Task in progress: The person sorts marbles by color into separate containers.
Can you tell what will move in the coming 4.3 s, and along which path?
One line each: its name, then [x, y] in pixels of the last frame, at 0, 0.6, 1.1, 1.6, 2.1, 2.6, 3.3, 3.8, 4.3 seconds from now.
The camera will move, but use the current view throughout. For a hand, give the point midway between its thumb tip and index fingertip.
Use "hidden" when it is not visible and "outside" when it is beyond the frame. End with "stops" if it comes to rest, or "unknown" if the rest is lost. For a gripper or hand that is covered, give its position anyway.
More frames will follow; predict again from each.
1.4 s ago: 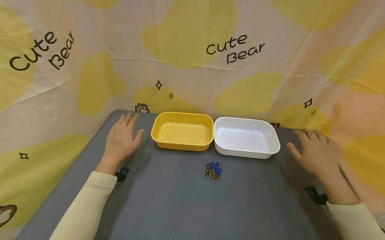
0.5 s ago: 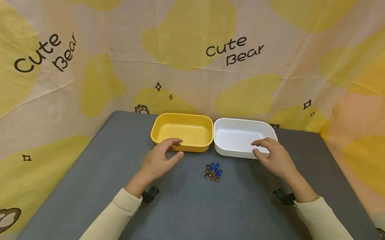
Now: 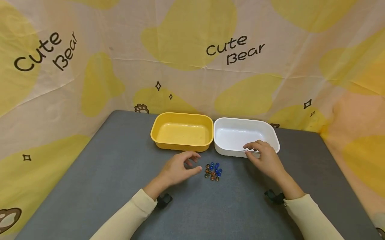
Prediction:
amber glass marble: [206, 175] [208, 174] [208, 174] [208, 174] [210, 168] [200, 141] [198, 126] [194, 123] [192, 126]
left hand: [199, 164] [206, 176] [206, 176] [206, 177] [206, 171] [196, 145] [193, 128] [189, 125] [187, 128]

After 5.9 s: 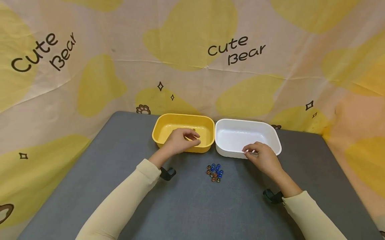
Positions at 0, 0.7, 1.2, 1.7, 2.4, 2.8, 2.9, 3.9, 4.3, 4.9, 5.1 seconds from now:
amber glass marble: [209, 167] [209, 167] [210, 166] [210, 166] [210, 166] [210, 161] [210, 160] [196, 136] [196, 132] [191, 134] [190, 134]
left hand: [197, 140] [205, 161] [209, 166] [208, 167] [209, 167] [209, 162] [208, 160] [194, 136] [194, 133] [189, 134] [189, 135]

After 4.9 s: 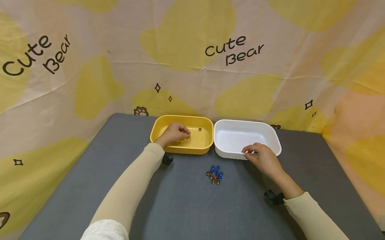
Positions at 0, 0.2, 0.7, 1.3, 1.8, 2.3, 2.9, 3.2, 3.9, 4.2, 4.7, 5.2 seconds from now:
amber glass marble: [189, 136] [189, 137] [188, 137] [196, 142] [196, 142] hidden hidden hidden hidden hidden hidden hidden
left hand: [188, 136] [188, 137] [187, 138] [187, 137] [192, 149] [201, 166] [207, 174] [207, 174] [207, 175] [207, 174] [206, 174] [205, 170]

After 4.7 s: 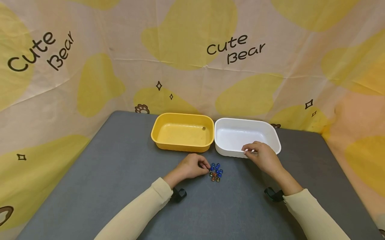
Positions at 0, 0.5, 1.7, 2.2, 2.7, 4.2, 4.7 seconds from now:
amber glass marble: [209, 170] [208, 167] [202, 149] [195, 138] [192, 130] [185, 134] [194, 130]
left hand: [207, 171] [205, 167] [201, 150] [194, 137] [190, 131] [184, 134] [186, 127]

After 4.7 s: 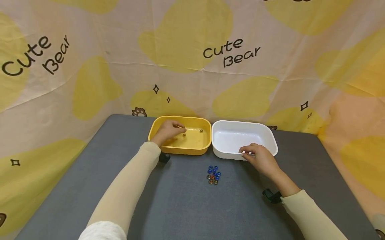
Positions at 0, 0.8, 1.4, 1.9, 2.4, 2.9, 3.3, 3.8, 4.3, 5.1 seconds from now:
left hand: [183, 130] [187, 135] [193, 145] [200, 158] [206, 169] [209, 178] [208, 179] [208, 179] [208, 180] [204, 174]

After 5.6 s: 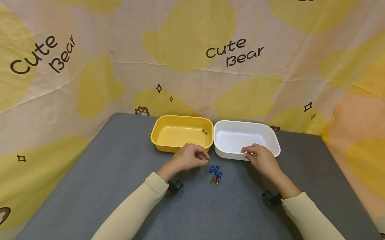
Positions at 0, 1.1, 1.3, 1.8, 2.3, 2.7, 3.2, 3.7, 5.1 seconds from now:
amber glass marble: [208, 161] [195, 137] [194, 138] [190, 135] [187, 134] [186, 135] [186, 134] [197, 129] [197, 129]
left hand: [206, 162] [193, 138] [191, 138] [188, 135] [185, 135] [184, 135] [185, 135] [186, 133] [199, 152]

